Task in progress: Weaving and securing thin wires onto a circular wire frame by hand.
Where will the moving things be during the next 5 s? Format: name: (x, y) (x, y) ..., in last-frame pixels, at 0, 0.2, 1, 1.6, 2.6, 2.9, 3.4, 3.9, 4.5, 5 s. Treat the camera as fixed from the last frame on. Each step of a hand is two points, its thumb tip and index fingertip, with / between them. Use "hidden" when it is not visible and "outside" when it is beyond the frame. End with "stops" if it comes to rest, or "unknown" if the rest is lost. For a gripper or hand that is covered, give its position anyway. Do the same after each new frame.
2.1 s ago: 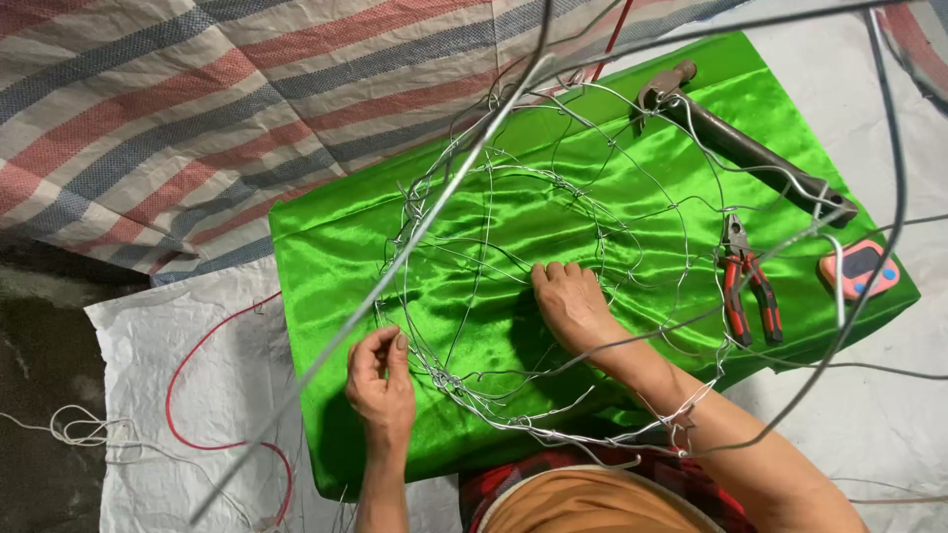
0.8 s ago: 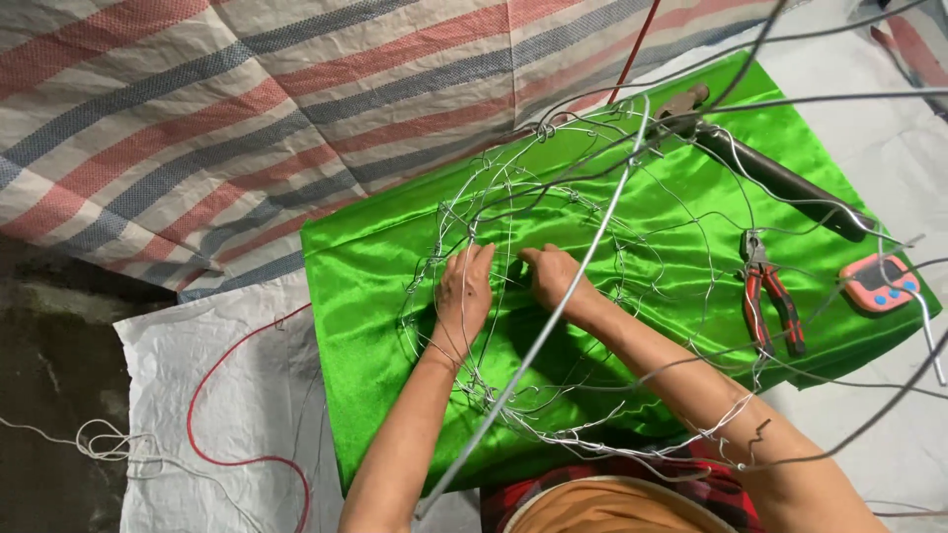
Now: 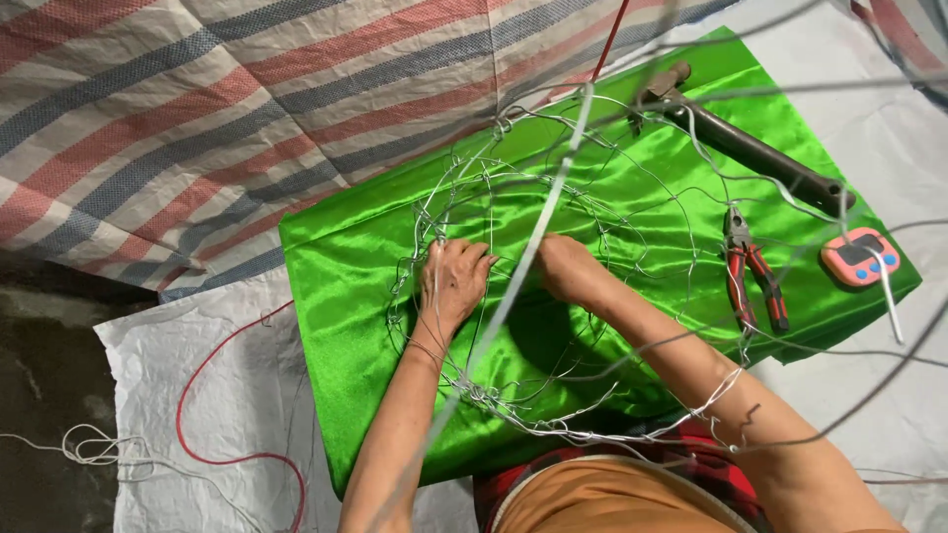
circular wire basket frame: (557, 272) (557, 265) (559, 259) (552, 266) (560, 277) (562, 278) (558, 272) (550, 281) (559, 280) (530, 273)
left hand: (492, 257)/(486, 251) (496, 259)/(486, 254) (493, 257)/(483, 256) (499, 273)/(503, 253) (512, 300)/(507, 295) (509, 304)/(503, 297) (494, 341)/(489, 316) (430, 387)/(415, 370) (421, 335)/(379, 317) (385, 291)/(371, 266)
right hand: (536, 265)/(529, 270) (542, 266)/(541, 273) (568, 259)/(574, 275) (584, 266)/(577, 260) (550, 285)/(535, 275) (546, 293)/(531, 281) (544, 306)/(535, 286) (632, 353)/(606, 329) (691, 330)/(677, 314) (638, 314)/(620, 288)

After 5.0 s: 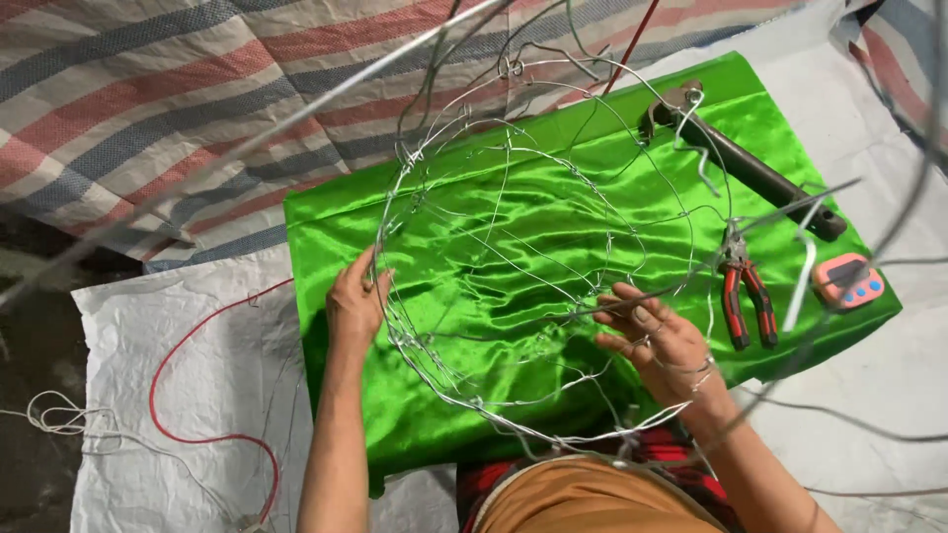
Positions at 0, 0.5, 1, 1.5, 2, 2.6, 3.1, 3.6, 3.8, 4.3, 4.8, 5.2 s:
left hand: (386, 274)/(374, 248) (401, 236)/(387, 196) (352, 330)/(343, 296) (402, 312)/(419, 306) (382, 340)/(387, 332) (515, 401)/(511, 373) (530, 392)/(528, 378) (481, 399)/(483, 381) (453, 390)/(450, 375) (446, 389)/(444, 371) (411, 393)/(405, 384) (408, 357)/(408, 344)
right hand: (636, 312)/(620, 286) (575, 351)/(568, 328) (716, 318)/(731, 283) (692, 266)/(682, 233) (685, 306)/(720, 265) (612, 340)/(605, 325) (614, 336)/(605, 316) (638, 344)/(639, 332) (639, 346)/(637, 335) (740, 259)/(737, 246) (631, 153)/(628, 157) (603, 140)/(605, 146)

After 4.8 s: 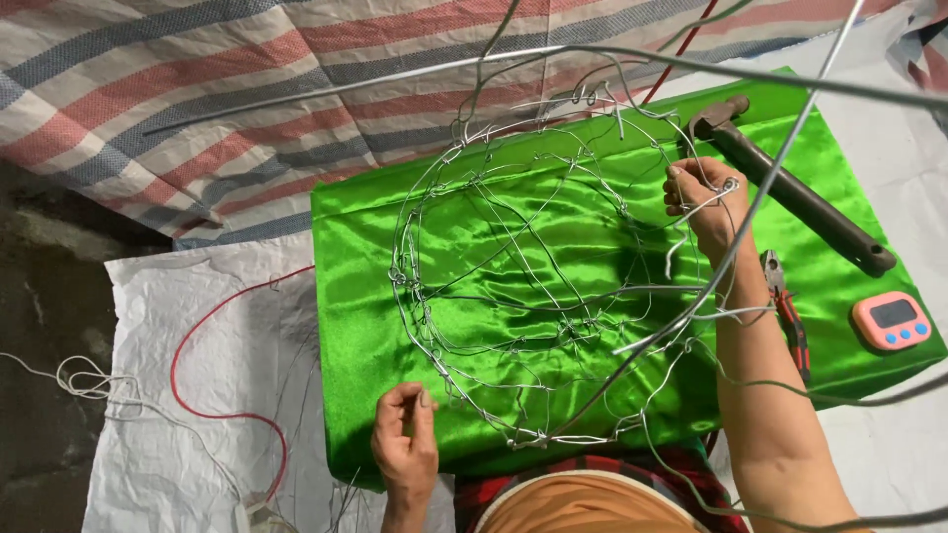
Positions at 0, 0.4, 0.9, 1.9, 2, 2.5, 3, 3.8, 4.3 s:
circular wire basket frame: (560, 275) (554, 278) (555, 278) (553, 280) (552, 280) (557, 289) (558, 296) (563, 303) (562, 307)
left hand: (424, 399)/(419, 389) (426, 365)/(426, 352) (418, 327)/(427, 305) (557, 208)/(557, 188) (566, 200)/(565, 181) (562, 187)/(566, 172) (563, 185)/(566, 184) stops
right hand: (671, 171)/(667, 175) (641, 155)/(642, 161) (617, 157)/(616, 169) (584, 168)/(583, 151) (580, 171)/(579, 148) (588, 179)/(582, 157) (597, 166)/(595, 168) (584, 174)/(591, 180) (592, 192)/(591, 189)

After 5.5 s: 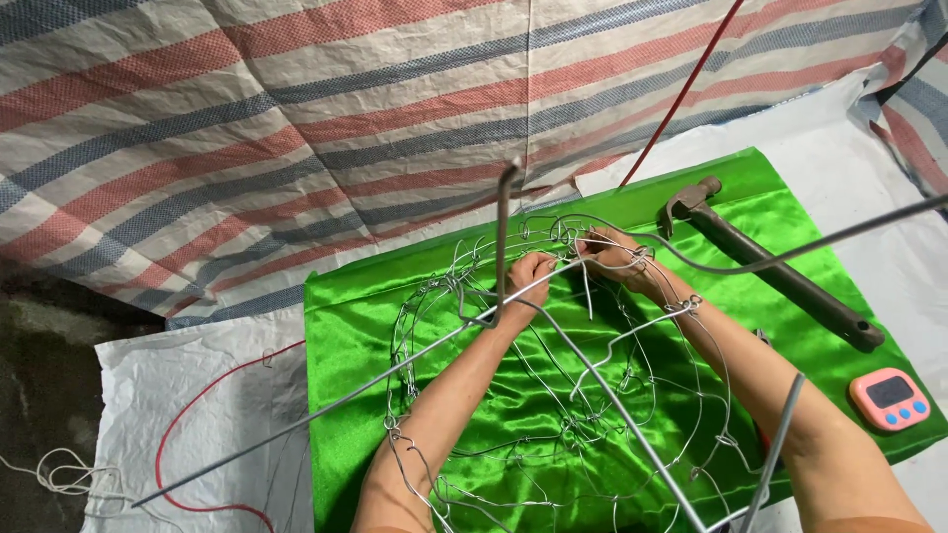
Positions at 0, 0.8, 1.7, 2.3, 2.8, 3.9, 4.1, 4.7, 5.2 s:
circular wire basket frame: (554, 379) (546, 377) (547, 377) (553, 388) (566, 371) (564, 345) (567, 350) (559, 348) (557, 362)
left hand: (551, 262)/(556, 264) (558, 267)/(561, 269) (502, 314)/(511, 300) (412, 455)/(425, 436) (397, 413)/(404, 396) (409, 386)/(413, 380) (417, 392)/(421, 381) stops
right hand: (576, 263)/(575, 254) (572, 265)/(582, 263) (578, 264)/(580, 265) (674, 239)/(673, 241) (871, 509)/outside (475, 354)/(476, 359) (468, 378)/(475, 380) (463, 367)/(465, 371) (450, 372)/(467, 367)

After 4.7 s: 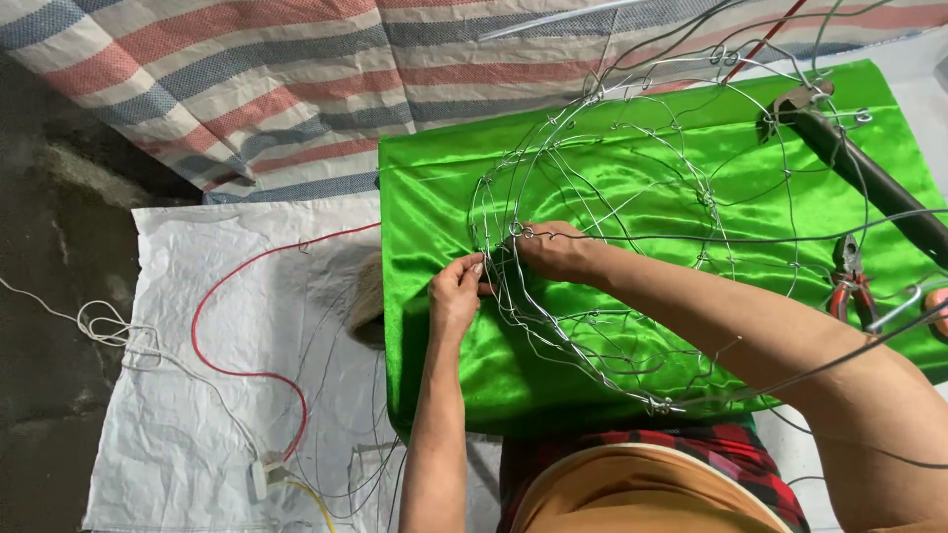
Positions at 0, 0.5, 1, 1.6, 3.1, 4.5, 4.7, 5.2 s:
left hand: (480, 268)/(486, 258) (480, 267)/(478, 260) (476, 264)/(480, 263) (477, 278)/(482, 264) (480, 271)/(487, 262) (481, 275)/(484, 278) (485, 271)/(482, 282) (488, 271)/(486, 265)
right hand: (524, 251)/(526, 255) (522, 244)/(539, 242) (574, 202)/(581, 209) (541, 247)/(543, 253) (553, 252)/(560, 259) (539, 260)/(544, 263) (539, 265)/(540, 268) (541, 273)/(542, 276)

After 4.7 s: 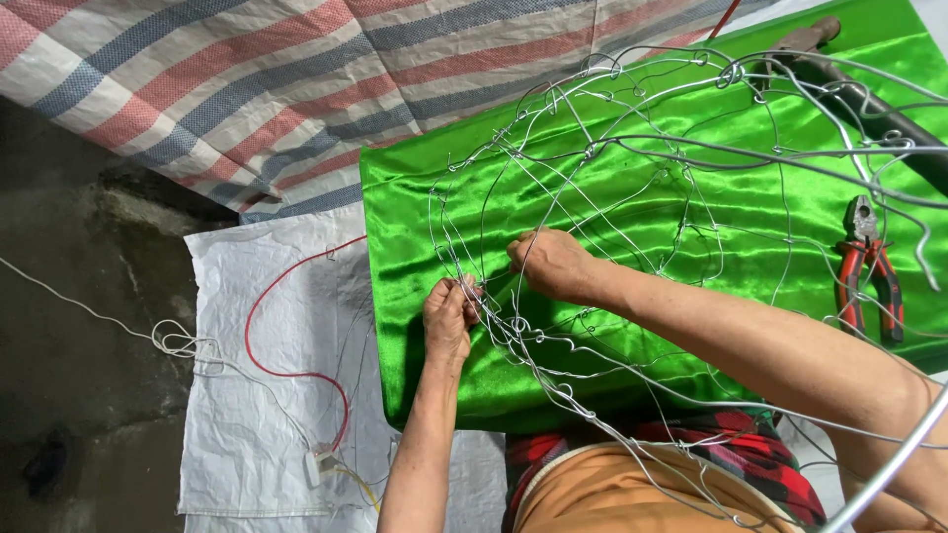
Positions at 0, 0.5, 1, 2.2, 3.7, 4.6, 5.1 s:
left hand: (467, 274)/(466, 286) (469, 275)/(469, 268) (457, 273)/(464, 274) (462, 289)/(462, 289) (458, 295)/(469, 295) (466, 281)/(498, 265) (454, 282)/(467, 282)
right hand: (522, 263)/(523, 266) (524, 271)/(526, 274) (498, 286)/(500, 285) (504, 294)/(499, 289) (500, 292)/(491, 276) (507, 290)/(489, 278) (502, 293)/(501, 284)

